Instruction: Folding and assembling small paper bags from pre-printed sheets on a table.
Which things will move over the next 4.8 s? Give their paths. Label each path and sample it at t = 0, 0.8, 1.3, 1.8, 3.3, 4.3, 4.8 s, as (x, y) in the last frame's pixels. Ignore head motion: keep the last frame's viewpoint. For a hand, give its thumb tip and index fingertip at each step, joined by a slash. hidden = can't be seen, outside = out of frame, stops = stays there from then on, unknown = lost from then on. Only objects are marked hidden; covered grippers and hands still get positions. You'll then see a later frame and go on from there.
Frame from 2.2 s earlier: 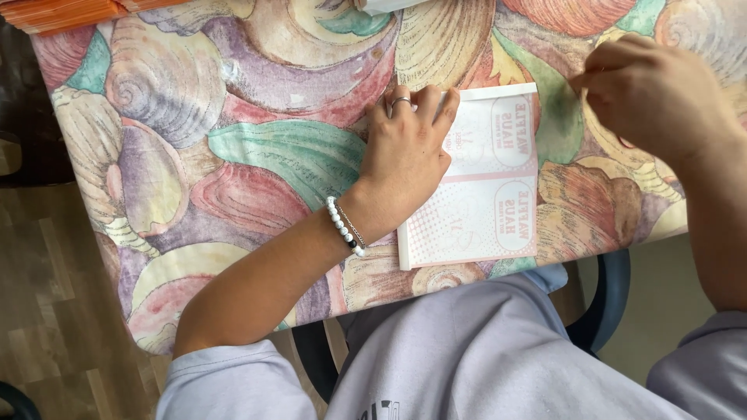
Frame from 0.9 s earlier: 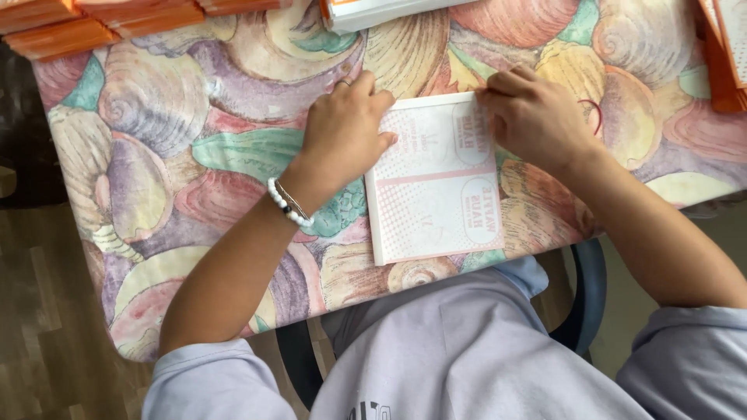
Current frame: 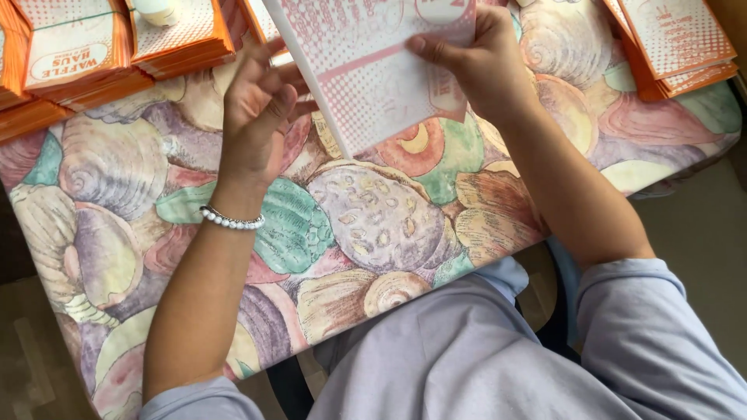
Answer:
orange and white Waffle Haus paper bag sheet: (379, 56) (397, 73) (404, 112) (380, 146) (338, 95) (305, 134) (342, 155)
left hand: (294, 85)/(288, 46) (325, 99)/(326, 80) (283, 68)/(295, 74) (313, 81)/(303, 62) (285, 94)/(262, 79) (268, 105)/(246, 107) (282, 132)/(263, 136)
right hand: (410, 49)/(417, 42) (425, 69)/(427, 49) (441, 70)/(442, 69) (568, 178)/outside (356, 86)/(348, 44) (351, 132)/(366, 100) (413, 117)/(422, 67)

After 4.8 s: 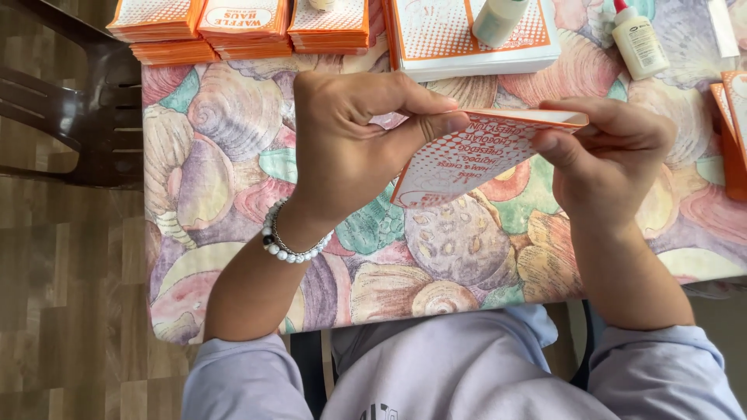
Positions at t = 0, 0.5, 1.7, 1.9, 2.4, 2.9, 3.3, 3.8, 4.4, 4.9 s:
orange and white Waffle Haus paper bag sheet: (479, 152) (499, 177) (460, 182) (456, 181) (453, 182) (457, 180) (454, 180) stops
left hand: (467, 114)/(452, 112) (484, 135)/(465, 136) (417, 198)/(422, 161) (414, 204)/(420, 162) (417, 217)/(431, 179) (414, 221)/(425, 168) (416, 223)/(425, 166) (416, 219)/(424, 165) (424, 224)/(428, 171) (417, 203)/(415, 170)
right hand: (541, 139)/(559, 100) (588, 138)/(603, 126) (439, 224)/(439, 218) (440, 223)/(437, 221) (475, 218)/(466, 217) (487, 214)/(474, 214) (480, 205)/(465, 194) (491, 142)/(471, 143) (481, 213)/(468, 202) (473, 159)/(452, 147)

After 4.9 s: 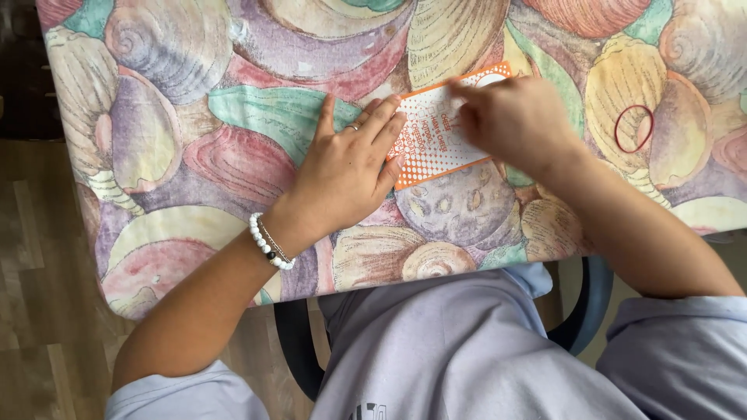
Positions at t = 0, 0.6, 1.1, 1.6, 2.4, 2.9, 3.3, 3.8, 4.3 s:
orange and white Waffle Haus paper bag sheet: (446, 128) (486, 112) hidden hidden hidden hidden hidden hidden hidden
left hand: (407, 157)/(404, 114) (446, 112)/(430, 111) (474, 0)/outside outside outside outside outside outside outside
right hand: (476, 99)/(450, 84) (445, 183)/(468, 128) outside unknown

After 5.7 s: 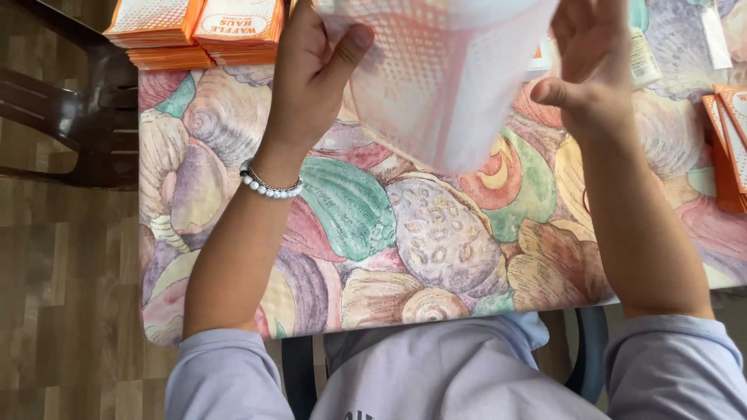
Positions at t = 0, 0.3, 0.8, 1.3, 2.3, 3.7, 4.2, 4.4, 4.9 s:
orange and white Waffle Haus paper bag sheet: (449, 70) (443, 99) (462, 113) (464, 111) (463, 94) (460, 98) (446, 99) (440, 102) (471, 227)
left hand: (365, 28)/outside (363, 56)/(353, 47) (395, 115)/(386, 92) (392, 111)/(391, 92) (385, 103)/(385, 92) (382, 104)/(388, 103) (380, 107)/(387, 110) (380, 110)/(387, 115) (376, 165)/(363, 120)
right hand: (545, 102)/outside (506, 98)/(516, 85) (515, 123)/(528, 97) (513, 115)/(524, 106) (524, 108)/(584, 51) (504, 115)/(530, 92) (457, 60)/(467, 47) (457, 49)/(473, 58) (470, 148)/(464, 153)

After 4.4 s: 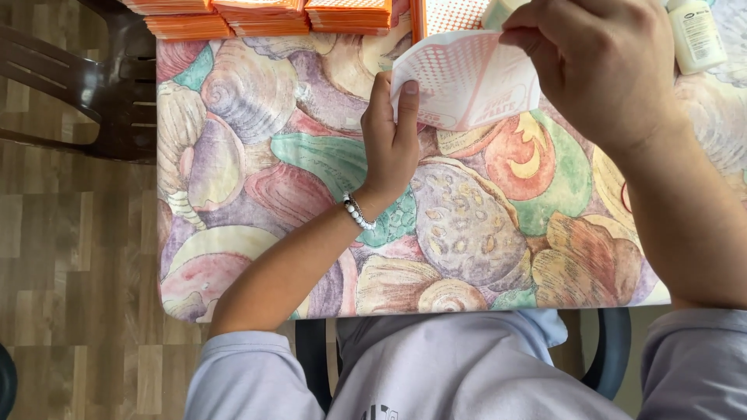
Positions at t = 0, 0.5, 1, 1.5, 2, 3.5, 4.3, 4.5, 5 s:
orange and white Waffle Haus paper bag sheet: (476, 79) (500, 217) (488, 209) (491, 208) stops
left hand: (410, 87)/(417, 92) (403, 147)/(390, 97) (426, 147)/(431, 144) (424, 149)/(427, 148) (420, 144)/(420, 156) (421, 154)/(417, 167) (432, 159)/(426, 154) (436, 183)/(457, 148) (434, 188)/(454, 148)
right hand: (501, 18)/(518, 30) (505, 132)/(497, 137) (485, 140)/(483, 140) (490, 148)/(489, 146) (487, 157)/(491, 159) (483, 158)/(474, 154) (488, 167)/(447, 147) (493, 170)/(466, 155) (562, 166)/(528, 153)

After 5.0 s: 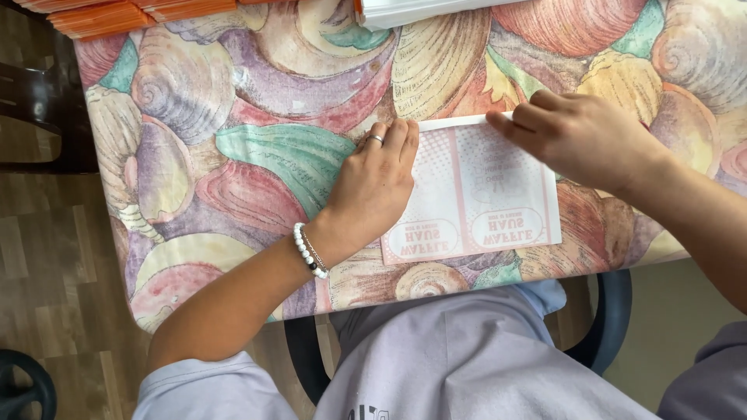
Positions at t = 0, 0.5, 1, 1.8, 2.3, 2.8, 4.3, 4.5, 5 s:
orange and white Waffle Haus paper bag sheet: (465, 187) (465, 187) (466, 186) (463, 187) (463, 186) (464, 184) (498, 166) (541, 102) (477, 111)
left hand: (398, 167)/(411, 122) (408, 167)/(435, 119) (412, 167)/(433, 118) (414, 156)/(445, 115) (419, 156)/(451, 119) (420, 153)/(451, 118) (477, 149)/(478, 131) (461, 140)/(417, 162) (442, 131)/(460, 119)
right hand: (537, 125)/(497, 116) (529, 134)/(483, 119) (522, 129)/(481, 113) (522, 128)/(484, 116) (514, 125)/(484, 114) (544, 116)/(522, 101) outside/(661, 48) (745, 191)/(639, 52) (452, 107)/outside

